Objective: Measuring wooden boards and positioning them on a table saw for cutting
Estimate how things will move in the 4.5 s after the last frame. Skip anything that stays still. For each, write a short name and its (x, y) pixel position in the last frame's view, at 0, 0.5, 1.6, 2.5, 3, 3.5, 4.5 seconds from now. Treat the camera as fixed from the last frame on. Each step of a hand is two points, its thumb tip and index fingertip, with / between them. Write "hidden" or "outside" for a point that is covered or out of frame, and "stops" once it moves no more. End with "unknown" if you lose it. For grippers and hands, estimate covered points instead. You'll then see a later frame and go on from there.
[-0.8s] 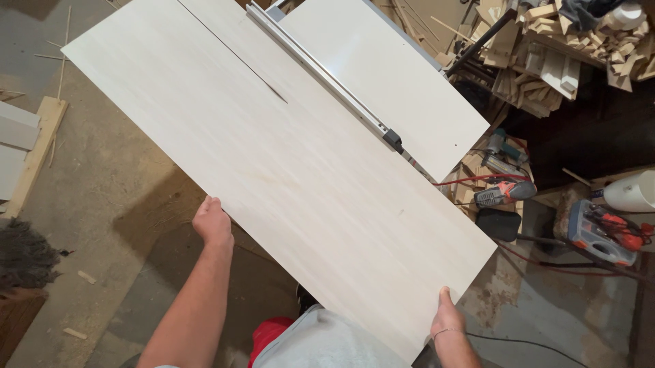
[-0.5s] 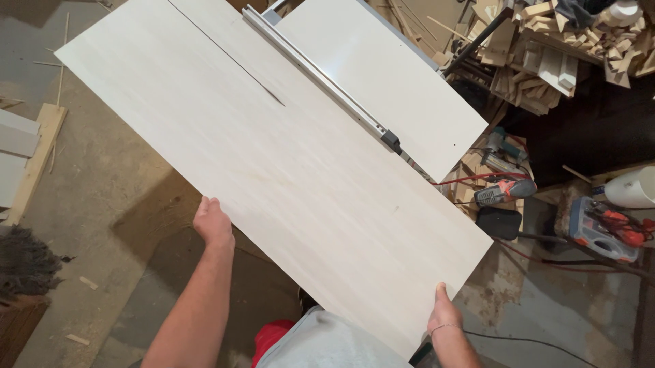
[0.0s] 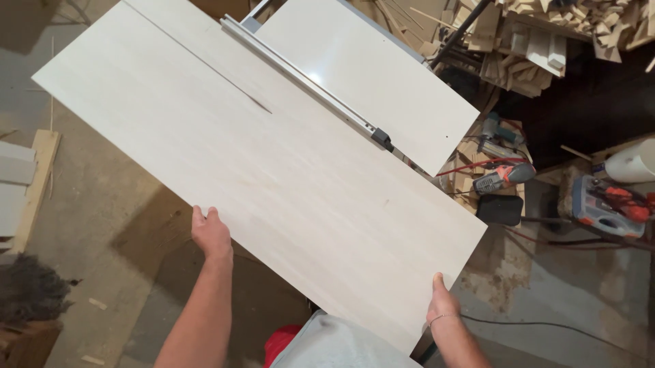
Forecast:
large pale plywood panel: (265, 157) (263, 156) (248, 143) (228, 135) (223, 131) (215, 124) (199, 114)
left hand: (211, 210)/(197, 210) (206, 205)/(194, 203) (191, 192)/(176, 191) (178, 178)/(159, 180) (170, 172)/(151, 176) (166, 169)/(148, 175) (163, 167)/(145, 173)
right hand: (438, 272)/(437, 291) (430, 268)/(431, 289) (419, 262)/(413, 282) (400, 249)/(411, 266) (394, 245)/(405, 264) (387, 242)/(397, 259) (371, 227)/(382, 245)

